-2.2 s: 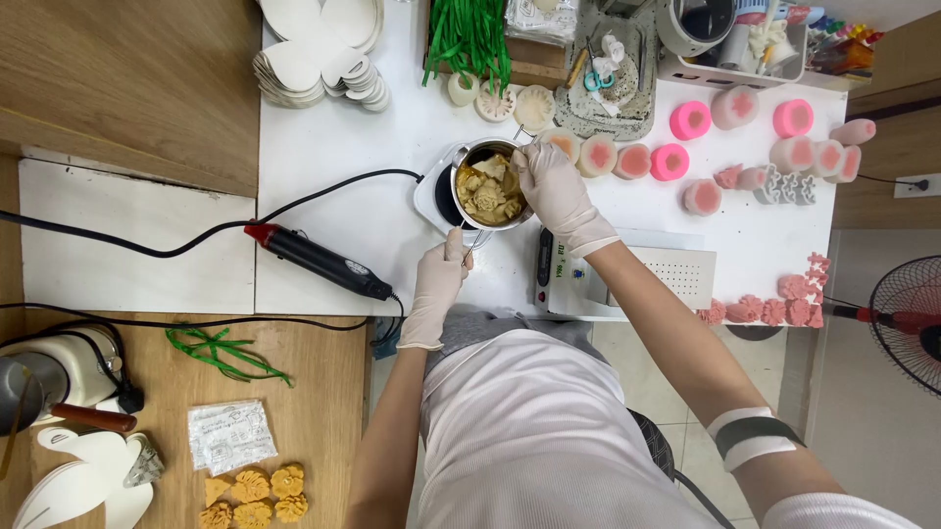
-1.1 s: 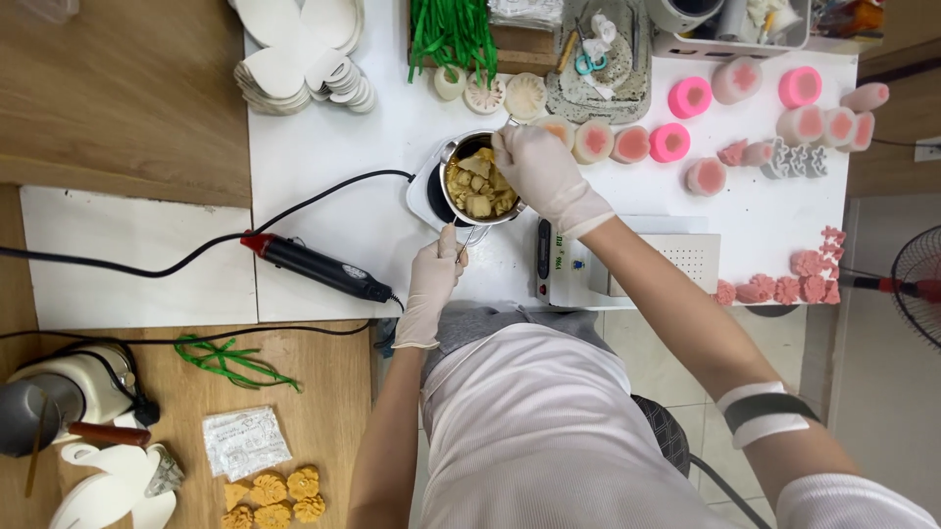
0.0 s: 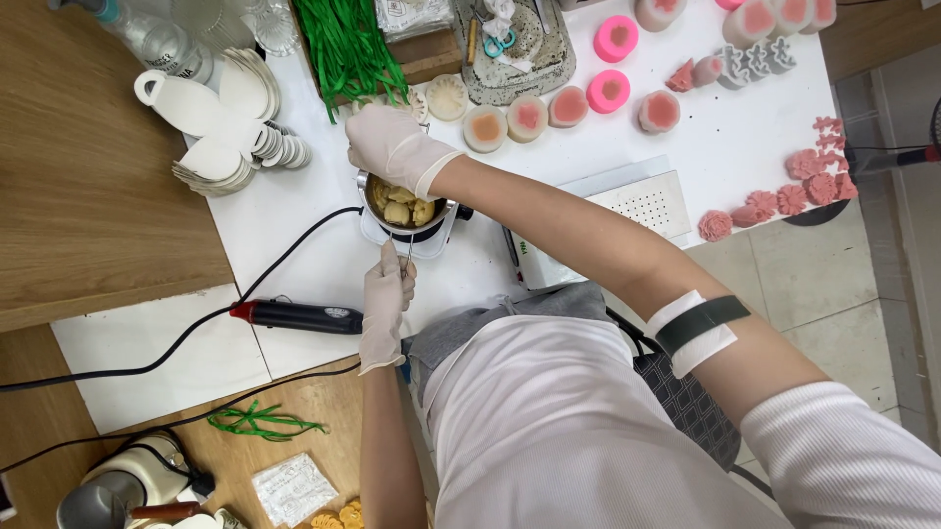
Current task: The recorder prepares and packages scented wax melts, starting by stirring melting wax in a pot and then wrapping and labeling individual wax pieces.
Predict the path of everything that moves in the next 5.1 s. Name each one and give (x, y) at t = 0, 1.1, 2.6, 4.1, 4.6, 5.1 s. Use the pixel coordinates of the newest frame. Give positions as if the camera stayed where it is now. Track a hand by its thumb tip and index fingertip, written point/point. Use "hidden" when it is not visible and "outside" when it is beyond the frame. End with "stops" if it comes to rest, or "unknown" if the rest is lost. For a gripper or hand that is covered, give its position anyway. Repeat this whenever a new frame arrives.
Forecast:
small metal spoon: hidden (404, 165) (405, 179) (404, 202) (392, 185) (397, 181)
right hand: (358, 151)/(369, 147) (400, 167)/(411, 161) (439, 194)/(401, 180) (428, 220)/(406, 204) (432, 210)/(393, 192) (425, 205)/(402, 187)

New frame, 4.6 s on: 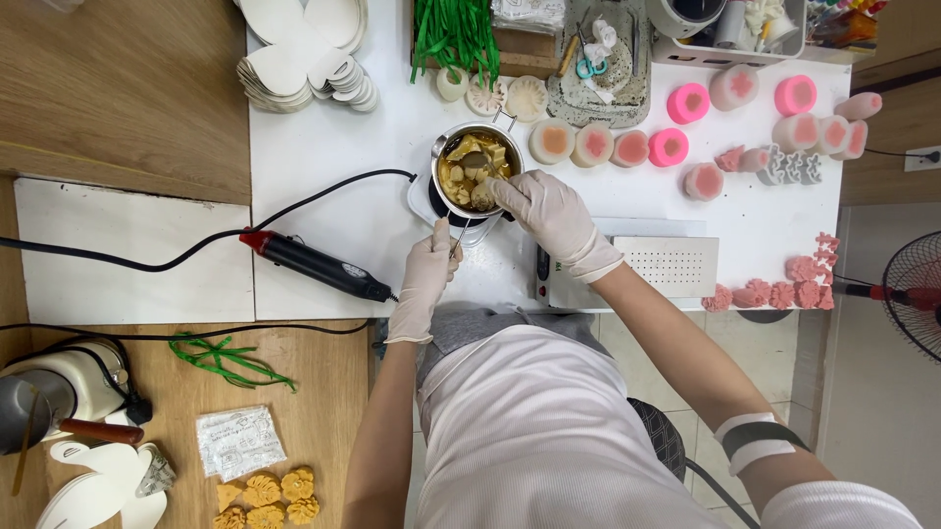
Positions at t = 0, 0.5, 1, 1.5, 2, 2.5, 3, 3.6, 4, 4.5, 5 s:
small metal spoon: (487, 170) (490, 169) (491, 171) (493, 175) (492, 169) (500, 165) (477, 188) (465, 184) (491, 155) (494, 176) (501, 166)
right hand: (513, 207)/(489, 178) (506, 200)/(495, 175) (517, 204)/(498, 178) (514, 201)/(500, 178) (519, 194)/(485, 172) (527, 191)/(501, 169) (505, 218)/(478, 199) (496, 212)/(468, 192) (505, 183)/(494, 160) (521, 202)/(486, 175) (523, 192)/(497, 169)

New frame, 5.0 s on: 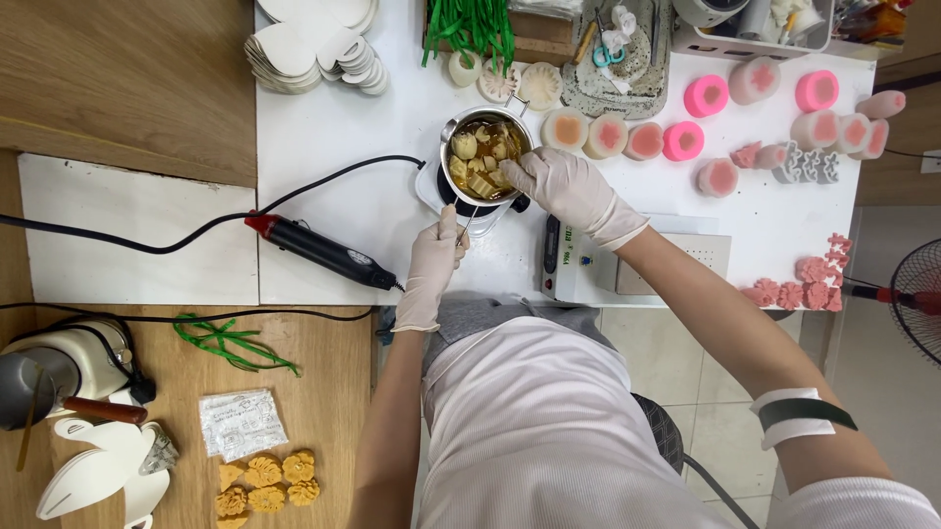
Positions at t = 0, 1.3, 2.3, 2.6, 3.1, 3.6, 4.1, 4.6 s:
steel melting pot with wire handle: (487, 157) (485, 165) (478, 174) stops
small metal spoon: (512, 156) (518, 183) (512, 179) (512, 179) (512, 179) (512, 179) hidden hidden
left hand: (451, 207)/(464, 246) (455, 218)/(471, 257) (447, 238)/(472, 259) (461, 255)/(482, 268) (457, 267)/(473, 280) (456, 287)/(460, 288) (415, 395)/(421, 386) outside
right hand: (534, 184)/(508, 159) (535, 206)/(505, 177) (600, 234)/(599, 199) (568, 249)/(570, 219) (536, 228)/(539, 189) (541, 235)/(538, 198) (556, 275)/(554, 236) (422, 450)/(404, 437)

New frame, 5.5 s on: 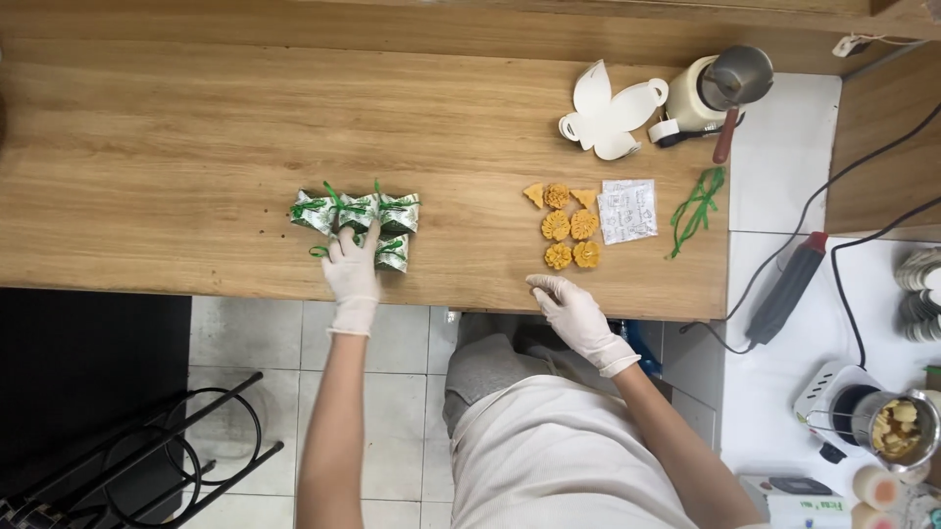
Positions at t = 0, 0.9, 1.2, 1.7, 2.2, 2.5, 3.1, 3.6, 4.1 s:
leaf-print folding gift box: (347, 250) (537, 219) (509, 206) (514, 225) (574, 256) (616, 266) (625, 276) (612, 268) (489, 264)
green ribbon: (325, 250) (548, 212) (562, 203) (546, 223) (599, 234) (637, 240) (636, 248) (629, 244) (666, 247)
left hand: (375, 277)/(375, 222) (550, 242)/(542, 188) (520, 231)/(527, 191) (532, 248)/(539, 211) (588, 265)/(584, 233) (634, 277)/(633, 239) (640, 287)/(638, 249) (622, 279)/(623, 242) (501, 262)/(482, 236)
right hand: (536, 293)/(532, 281) (566, 239)/(572, 230) (654, 231)/(655, 227) (558, 236)/(583, 181) (609, 261)/(609, 249) (632, 259)/(632, 250) (630, 262)/(629, 256) (631, 256)/(634, 250) (735, 240)/(734, 232)

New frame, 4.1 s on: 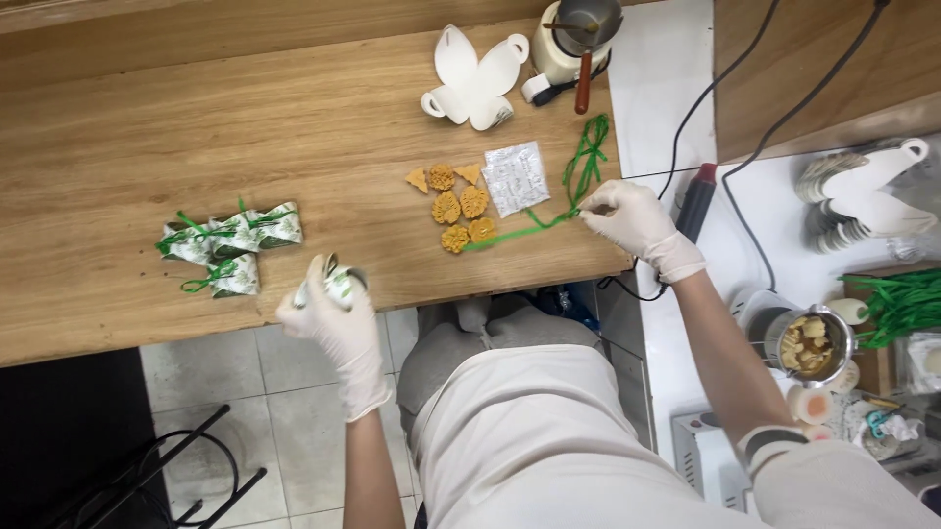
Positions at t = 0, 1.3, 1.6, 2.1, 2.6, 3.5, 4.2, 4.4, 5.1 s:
leaf-print folding gift box: (335, 287) (358, 295) (367, 293) (366, 289) (369, 287) (352, 292) (359, 283) (362, 283) (386, 284)
green ribbon: (529, 228) (547, 195) stops
left hand: (351, 281)/(318, 260) (390, 302)/(343, 279) (394, 298)/(367, 288) (394, 296)/(372, 288) (392, 292)/(374, 288) (413, 321)/(419, 322) (384, 287)/(375, 279) (379, 291)/(371, 280) (394, 285)/(365, 262)
right hand: (588, 210)/(587, 201) (391, 289)/(385, 281) (382, 293)/(380, 282) (381, 290)/(377, 264) (386, 287)/(377, 269) (376, 287)/(370, 278) (379, 287)/(383, 280) (376, 285)/(379, 262) (417, 276)/(425, 267)

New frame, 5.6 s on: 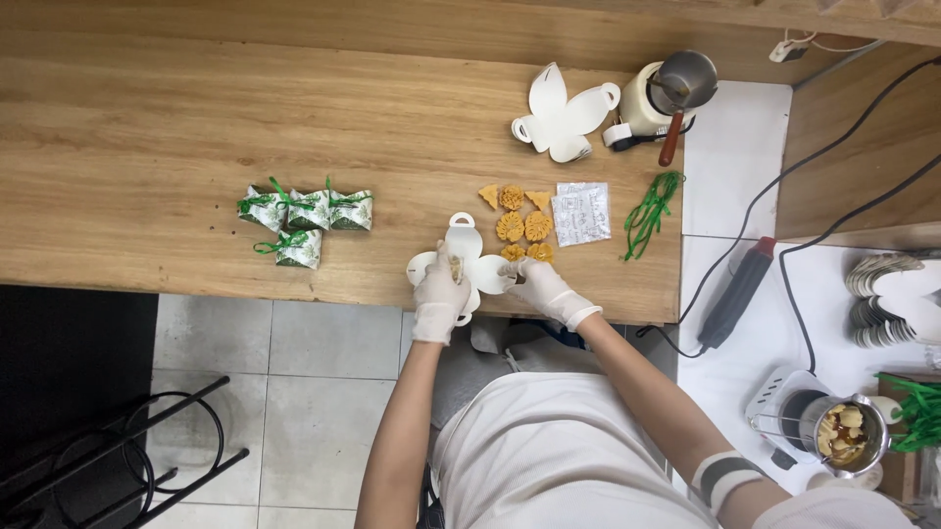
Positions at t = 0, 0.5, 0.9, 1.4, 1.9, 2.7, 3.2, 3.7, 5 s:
leaf-print folding gift box: (466, 272) (562, 109) (564, 120) stops
printed plastic packet with wax melt: (454, 269) (445, 289) (440, 297) (473, 280) (486, 296) (477, 293) (480, 301) (529, 293) (481, 273)
left hand: (466, 280)/(440, 239) (454, 313)/(438, 258) (452, 313)/(438, 272) (503, 295)/(477, 265) (451, 279)/(458, 280) (485, 307)/(464, 274) (494, 319)/(477, 285) (482, 270)/(515, 263) (445, 282)/(429, 256)
right hand: (507, 290)/(502, 271) (601, 152)/(601, 143) (572, 153)/(590, 135) (494, 294)/(487, 236) (504, 307)/(503, 268) (499, 291)/(496, 251) (509, 292)/(508, 276) (538, 322)/(522, 328) (536, 273)/(524, 258)

